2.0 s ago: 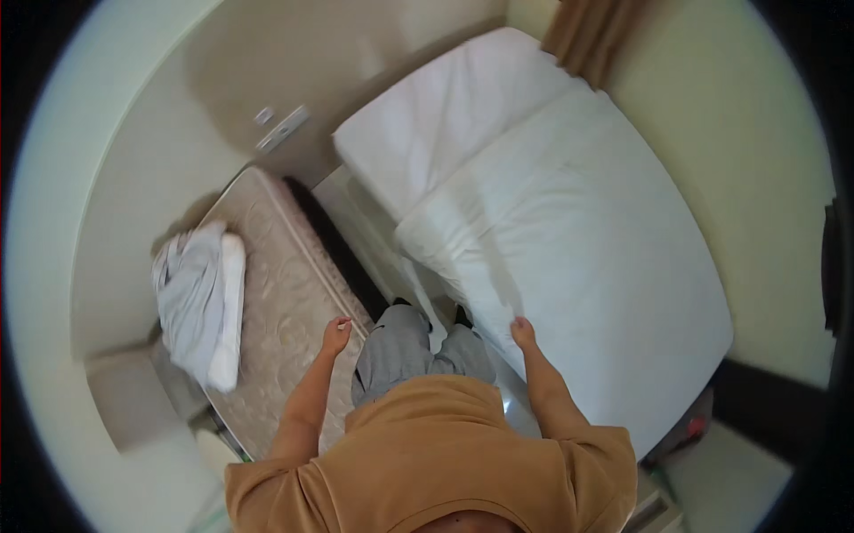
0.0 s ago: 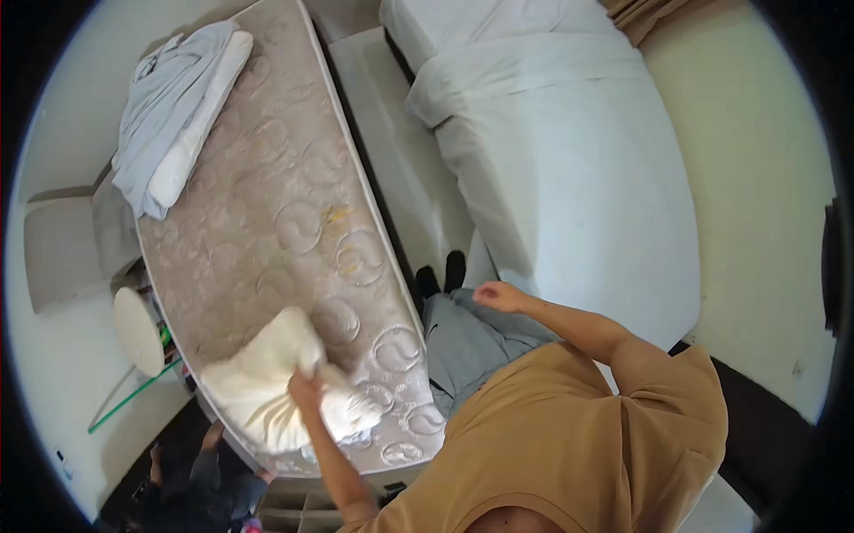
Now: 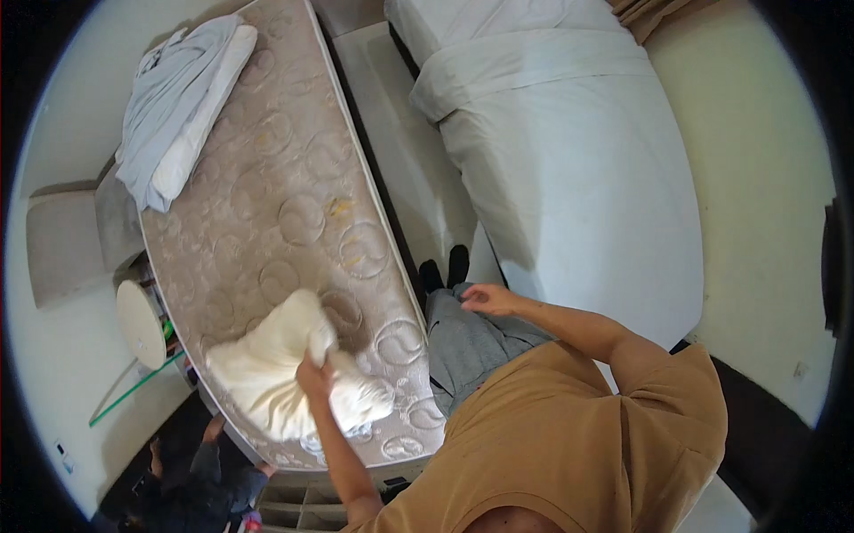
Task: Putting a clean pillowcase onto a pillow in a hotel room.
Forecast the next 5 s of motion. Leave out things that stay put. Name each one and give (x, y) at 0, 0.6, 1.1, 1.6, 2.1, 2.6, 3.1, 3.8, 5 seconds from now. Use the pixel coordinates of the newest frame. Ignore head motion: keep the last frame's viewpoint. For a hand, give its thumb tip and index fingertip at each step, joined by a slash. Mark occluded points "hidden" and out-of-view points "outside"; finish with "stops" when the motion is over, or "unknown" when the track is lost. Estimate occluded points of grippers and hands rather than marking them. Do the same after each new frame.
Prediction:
cream pillow: (287, 370) (448, 280) (664, 294) (613, 308) (636, 334) stops
white pillowcase: (336, 437) (336, 437) (335, 414) (558, 366) (681, 375) (680, 300) (692, 295) (733, 313) (781, 339)
left hand: (320, 356)/(305, 351) (370, 376)/(350, 377) (344, 381)/(336, 384) (500, 341)/(493, 323) (626, 306)/(633, 303) (630, 234)/(607, 234) (628, 259)/(619, 250) (692, 241)/(684, 240) (788, 238)/(775, 249)
right hand: (468, 309)/(465, 295) (539, 280)/(512, 278) (698, 352)/(695, 335) (608, 373)/(600, 367) (633, 335)/(638, 314) (628, 273)/(632, 253) (680, 279)/(671, 273) (673, 288)/(671, 271) (739, 298)/(747, 305)

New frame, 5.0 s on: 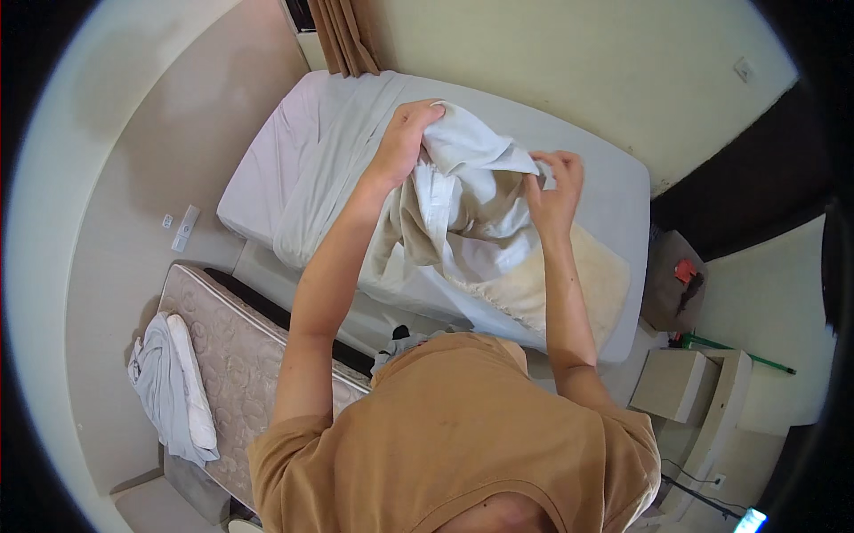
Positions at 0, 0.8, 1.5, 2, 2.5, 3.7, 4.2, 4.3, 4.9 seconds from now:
white pillowcase: (460, 197) (467, 232) (470, 247) (458, 226) (446, 203) (423, 117) (428, 232) (427, 233) (428, 245)
left hand: (435, 98)/(448, 121) (437, 236)/(436, 229) (461, 227)/(454, 212) (375, 201)/(380, 195) (366, 157)/(378, 163) (289, 104)/(297, 85) (364, 283)/(362, 284) (371, 289)/(368, 288) (370, 300)/(371, 300)
right hand: (533, 168)/(547, 160) (519, 206)/(516, 204) (493, 215)/(485, 200) (562, 187)/(551, 182) (527, 207)/(544, 175) (555, 100)/(558, 82) (510, 252)/(504, 244) (512, 257)/(505, 247) (524, 253)/(518, 264)

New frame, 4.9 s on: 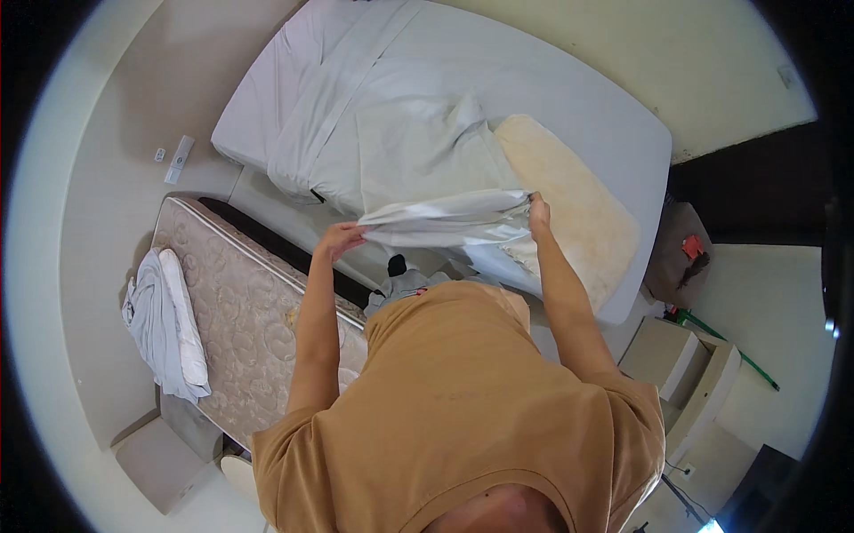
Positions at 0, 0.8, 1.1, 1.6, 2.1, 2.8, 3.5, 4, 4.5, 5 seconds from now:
white pillowcase: (434, 173) (427, 171) (430, 167) (426, 170) (430, 172) (426, 167) (425, 173) (419, 173) (398, 46) (407, 117)
left hand: (366, 227)/(367, 227) (344, 178)/(361, 177) (355, 209)/(353, 209) (340, 214)/(339, 217) (356, 224)/(355, 223) (351, 206)/(359, 201) (347, 211)/(347, 213) (327, 219)/(327, 222) (283, 48)/(282, 50) (327, 152)/(323, 148)
right hand: (535, 195)/(527, 205) (520, 189)/(516, 198) (504, 215)/(513, 206) (497, 208)/(505, 206) (523, 213)/(528, 202) (507, 209)/(505, 205) (508, 208)/(509, 205) (511, 194)/(522, 187) (540, 44)/(551, 40) (501, 155)/(507, 153)

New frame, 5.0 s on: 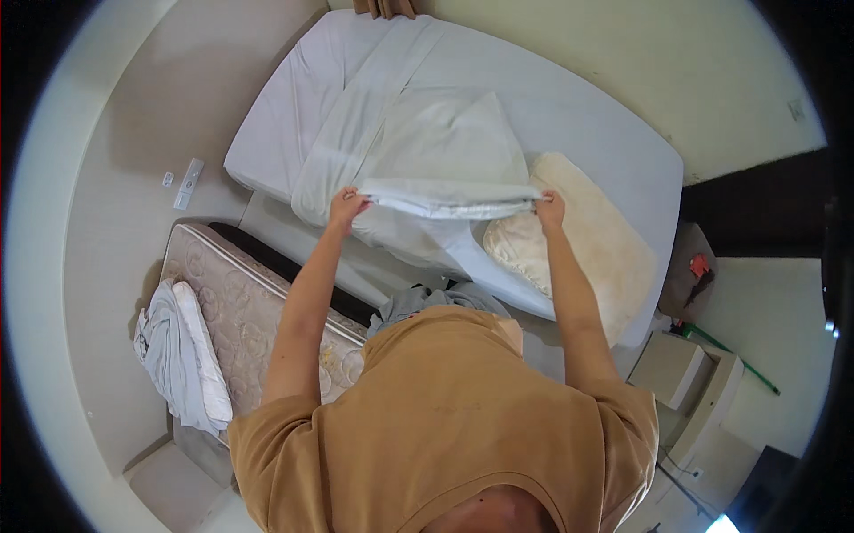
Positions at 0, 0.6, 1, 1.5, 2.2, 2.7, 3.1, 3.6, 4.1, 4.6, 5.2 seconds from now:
white pillowcase: (447, 157) (440, 172) (438, 173) (433, 170) (429, 175) (427, 173) (437, 181) (424, 179) (426, 186) stops
left hand: (364, 192)/(360, 188) (363, 196)/(362, 195) (359, 176)/(366, 185) (358, 191)/(358, 185) (352, 199)/(348, 196) (348, 193)/(353, 191) (355, 177)/(366, 182) (346, 188)/(343, 178) (341, 201)/(338, 197) (359, 223)/(361, 219) (341, 182)/(354, 177)
right hand: (536, 196)/(542, 194) (522, 219)/(523, 214) (526, 206)/(521, 207) (512, 199)/(506, 197) (517, 219)/(522, 213) (509, 212)/(510, 205) (519, 191)/(504, 194) (507, 197)/(513, 192) (507, 218)/(508, 206) (500, 242)/(498, 235) (520, 187)/(500, 192)

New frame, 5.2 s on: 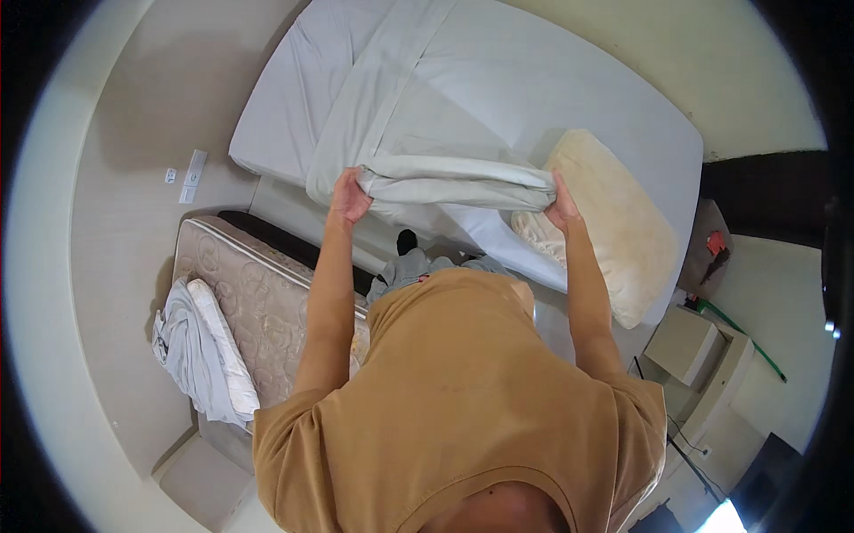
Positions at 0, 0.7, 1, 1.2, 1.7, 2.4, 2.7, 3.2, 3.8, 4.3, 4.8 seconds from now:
white pillowcase: (456, 173) (448, 140) (452, 164) (456, 166) (449, 166) (451, 191) (446, 188) (449, 170) (461, 149) (464, 174) (453, 172)
left hand: (360, 170)/(373, 164) (346, 123)/(334, 118) (386, 182)/(377, 179) (397, 186)/(387, 184) (376, 178)/(371, 174) (362, 175)/(376, 177) (368, 177)/(372, 173) (361, 155)/(354, 148) (380, 171)/(374, 171) (392, 193)/(385, 192) (382, 177)/(383, 172)
right hand: (550, 170)/(527, 173) (555, 135)/(570, 134) (525, 190)/(536, 186) (525, 196)/(531, 191) (529, 210)/(530, 199) (541, 186)/(518, 189) (520, 205)/(522, 197) (534, 177)/(549, 171) (542, 181)/(554, 177) (536, 206)/(542, 200) (530, 196)/(532, 186)

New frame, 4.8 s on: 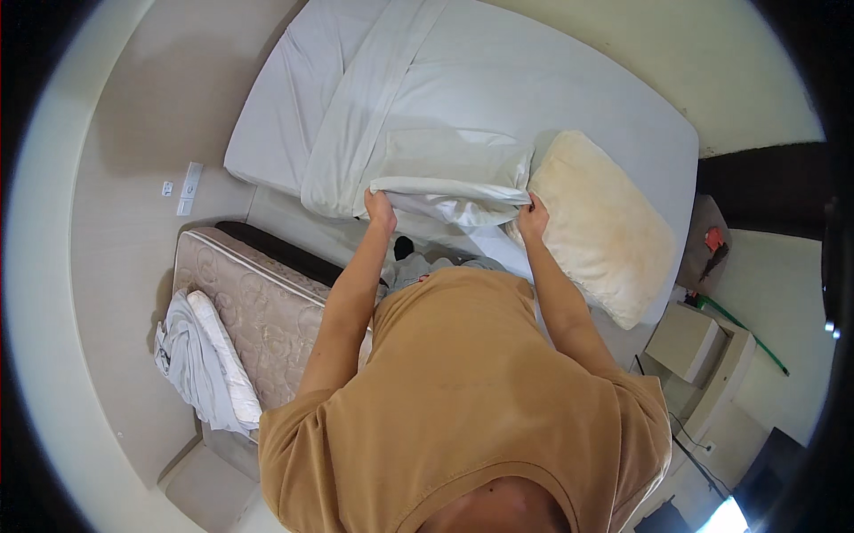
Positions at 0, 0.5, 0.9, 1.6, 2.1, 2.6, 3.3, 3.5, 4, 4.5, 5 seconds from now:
white pillowcase: (451, 179) (452, 195) (456, 193) (450, 173) (449, 177) (470, 190) (448, 197) (442, 176) (445, 191) (451, 196) (500, 210)
left hand: (380, 184)/(381, 179) (366, 171)/(380, 175) (364, 196)/(357, 189) (375, 188)/(360, 188) (373, 191)/(369, 186) (394, 184)/(392, 181) (379, 190)/(372, 187) (362, 168)/(354, 166) (380, 200)/(366, 200) (386, 205)/(384, 204) (408, 184)/(409, 193)
right hand: (528, 203)/(531, 193) (535, 180)/(515, 184) (524, 190)/(529, 186) (518, 183)/(528, 177) (521, 199)/(528, 192) (538, 197)/(535, 191) (512, 201)/(513, 193) (517, 171)/(528, 162) (509, 199)/(523, 192) (516, 211)/(523, 205) (540, 204)/(541, 203)

